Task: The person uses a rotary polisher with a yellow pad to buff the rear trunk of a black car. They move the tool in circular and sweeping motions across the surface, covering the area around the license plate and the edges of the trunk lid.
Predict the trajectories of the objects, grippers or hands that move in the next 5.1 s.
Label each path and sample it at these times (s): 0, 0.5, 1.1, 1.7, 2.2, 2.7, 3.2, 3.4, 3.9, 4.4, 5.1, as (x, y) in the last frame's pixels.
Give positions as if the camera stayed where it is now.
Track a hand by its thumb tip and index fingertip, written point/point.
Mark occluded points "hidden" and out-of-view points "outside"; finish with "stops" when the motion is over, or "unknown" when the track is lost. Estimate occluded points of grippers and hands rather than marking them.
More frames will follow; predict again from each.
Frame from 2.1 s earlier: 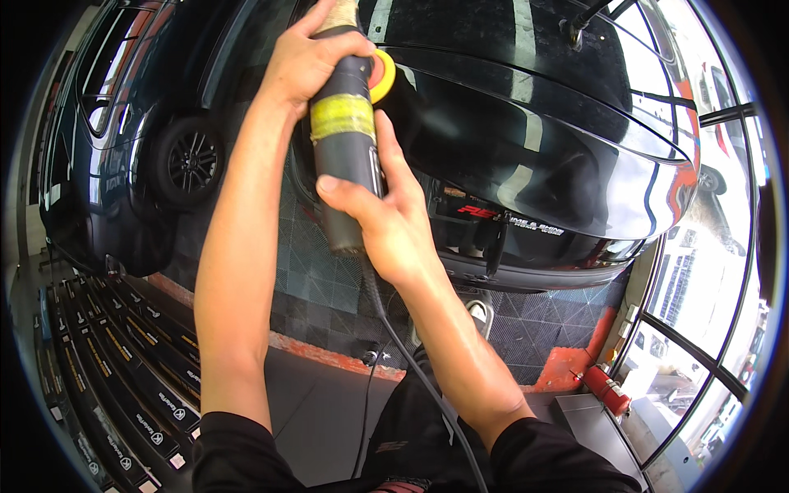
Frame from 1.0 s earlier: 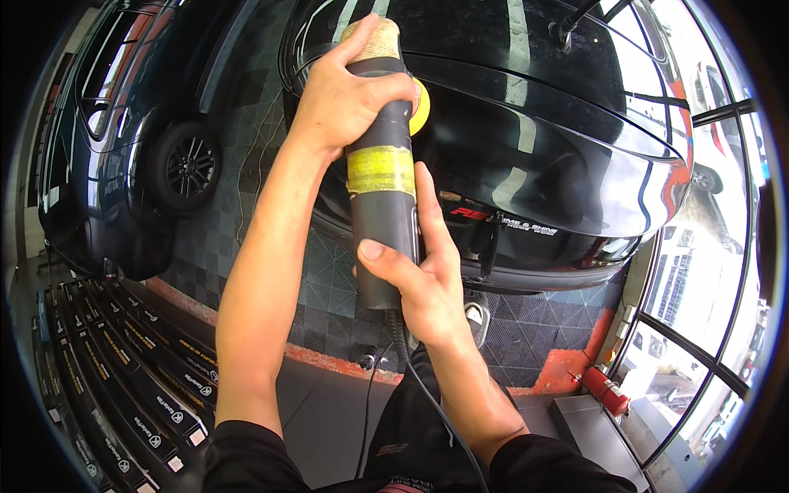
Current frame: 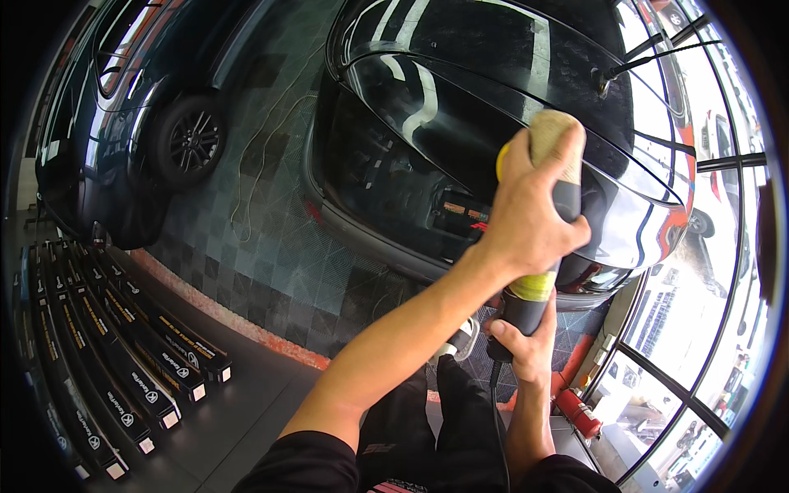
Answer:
corded rotary polisher with yellow pad: (540, 234) (402, 147) (460, 180) (583, 223) (556, 169) (549, 171) (550, 178) (575, 204) (555, 186) (528, 169) (541, 180)
left hand: (576, 218)/(571, 124) (425, 98)/(384, 38) (488, 148)/(456, 67) (605, 227)/(614, 194) (574, 155)/(571, 129) (570, 164)/(561, 133) (572, 172)/(562, 140) (597, 198)/(591, 167) (576, 185)/(569, 155) (559, 162)/(542, 138) (571, 173)/(554, 148)
right hand: (490, 324)/(525, 273) (385, 222)/(434, 163) (422, 285)/(480, 211) (577, 333)/(578, 283) (587, 284)/(578, 228) (590, 290)/(578, 232) (591, 298)/(580, 238) (604, 314)/(596, 252) (590, 303)/(583, 244) (567, 282)/(560, 231) (577, 292)/(569, 234)

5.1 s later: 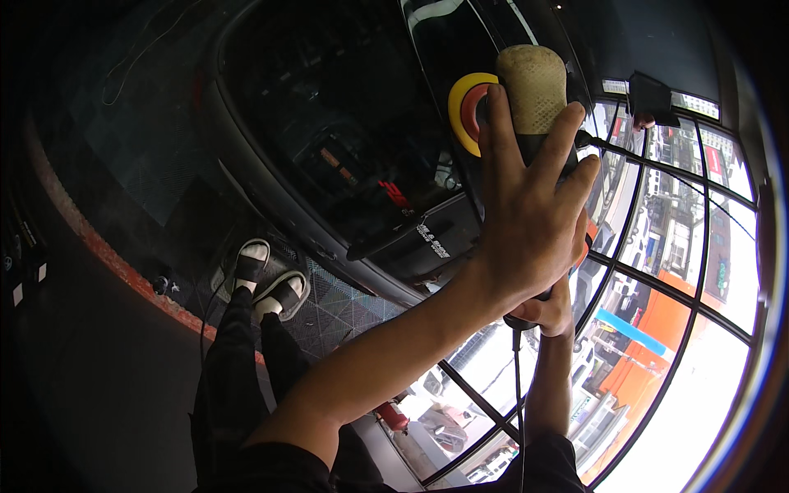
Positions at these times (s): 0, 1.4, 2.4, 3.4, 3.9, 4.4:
corded rotary polisher with yellow pad: (530, 182) (541, 250) (541, 243) (534, 203) (533, 201) (546, 259)
left hand: (571, 196)/(581, 167) (575, 265)/(586, 246) (581, 257)/(586, 236) (571, 223)/(585, 202) (572, 221)/(580, 200) (582, 278)/(589, 252)
right hand: (510, 307)/(510, 245) (506, 354)/(510, 297) (509, 347)/(512, 291) (505, 323)/(506, 270) (506, 322)/(504, 274) (516, 345)/(520, 299)

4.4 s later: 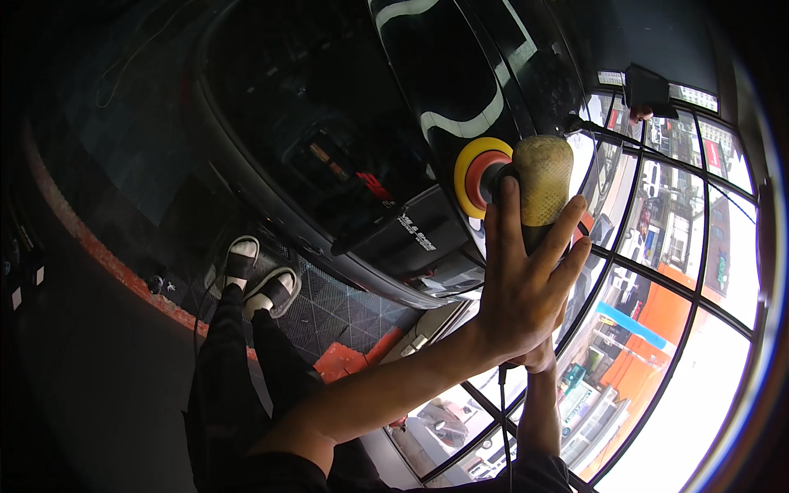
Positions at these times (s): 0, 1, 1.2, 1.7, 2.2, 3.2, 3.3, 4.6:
corded rotary polisher with yellow pad: (531, 249) (529, 286) (526, 299) (517, 263) (512, 253) (521, 257) (519, 260) (525, 271)
left hand: (569, 268)/(576, 239) (556, 312)/(568, 294) (551, 326)/(563, 309) (550, 287)/(565, 270) (547, 277)/(562, 261) (547, 292)/(558, 280) (548, 294)/(558, 281) (556, 302)/(567, 289)
right hand: (501, 341)/(506, 291) (492, 368)/(499, 319) (484, 376)/(494, 330) (477, 357)/(484, 309) (480, 349)/(488, 298) (473, 337)/(491, 297) stops

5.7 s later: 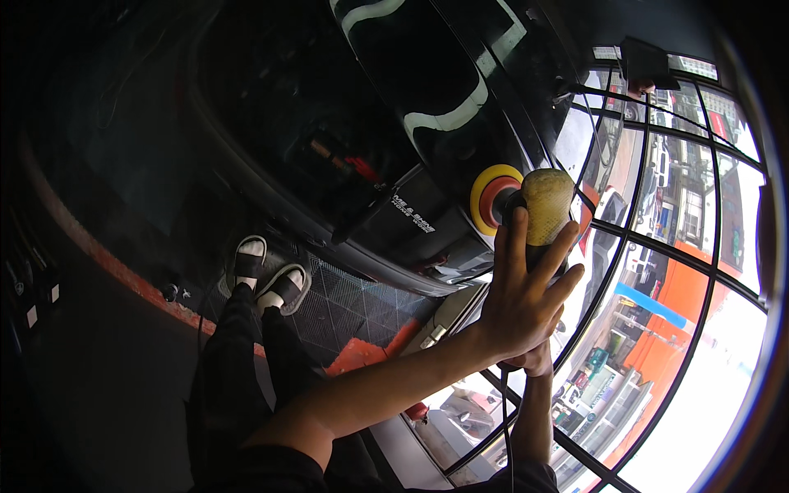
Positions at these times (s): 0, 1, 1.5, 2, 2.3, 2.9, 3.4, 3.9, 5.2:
corded rotary polisher with yellow pad: (534, 265) (525, 291) (485, 237) (493, 223) (527, 268) (498, 194) (534, 262) (530, 249) (551, 284)
left hand: (559, 290)/(574, 271) (548, 311)/(565, 296) (501, 259)/(535, 240) (502, 229)/(539, 212) (546, 282)/(569, 270) (509, 190)/(547, 173) (548, 273)/(571, 262) (542, 260)/(568, 251) (565, 294)/(576, 287)
right hand: (504, 355)/(512, 303) (494, 366)/(496, 324) (432, 338)/(457, 260) (457, 307)/(469, 241) (509, 324)/(492, 287) (449, 279)/(472, 213) (520, 312)/(505, 273) (510, 304)/(495, 264) (546, 314)/(527, 291)

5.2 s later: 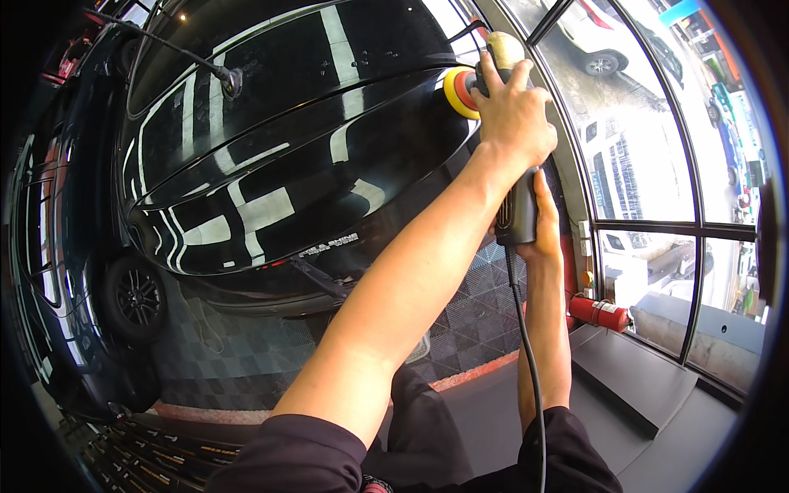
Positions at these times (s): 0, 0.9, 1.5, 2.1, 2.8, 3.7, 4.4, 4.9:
corded rotary polisher with yellow pad: (510, 138) (334, 232) (480, 190) (316, 231) (343, 264) (497, 193) (453, 236) (459, 236)
left hand: (542, 124)/(545, 100) (342, 227)/(348, 184) (508, 176)/(516, 140) (323, 238)/(318, 188) (353, 267)/(352, 214) (532, 174)/(531, 133) (471, 210)/(450, 157) (481, 212)/(459, 158)
right hand: (545, 172)/(499, 176) (359, 318)/(362, 250) (502, 244)/(474, 224) (340, 320)/(354, 243) (359, 365)/(376, 282) (536, 248)/(505, 229) (504, 300)/(477, 257) (514, 302)/(486, 261)

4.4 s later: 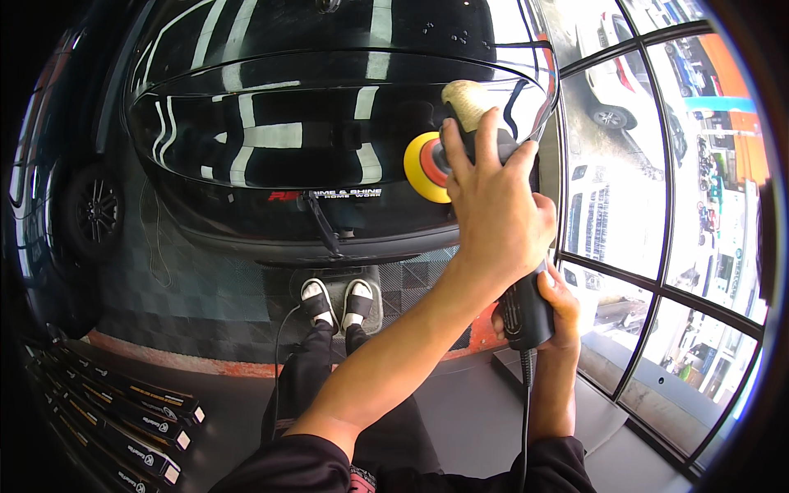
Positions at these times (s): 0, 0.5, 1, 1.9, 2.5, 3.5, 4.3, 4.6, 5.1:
corded rotary polisher with yellow pad: (508, 212) (511, 214) (520, 217) (478, 220) (539, 205) (524, 184) (460, 217) (454, 214) (554, 187)
left hand: (529, 195)/(527, 147) (537, 199)/(533, 151) (549, 204)/(545, 161) (501, 225)/(514, 177) (556, 217)/(566, 154) (540, 208)/(534, 150) (484, 254)/(482, 182) (481, 238)/(460, 154) (575, 195)/(583, 143)
right hand: (547, 274)/(513, 237) (553, 278)/(518, 243) (563, 278)/(525, 258) (509, 304)/(480, 250) (536, 278)/(543, 236) (496, 273)/(511, 219) (468, 342)/(463, 260) (486, 327)/(462, 239) (573, 254)/(541, 229)

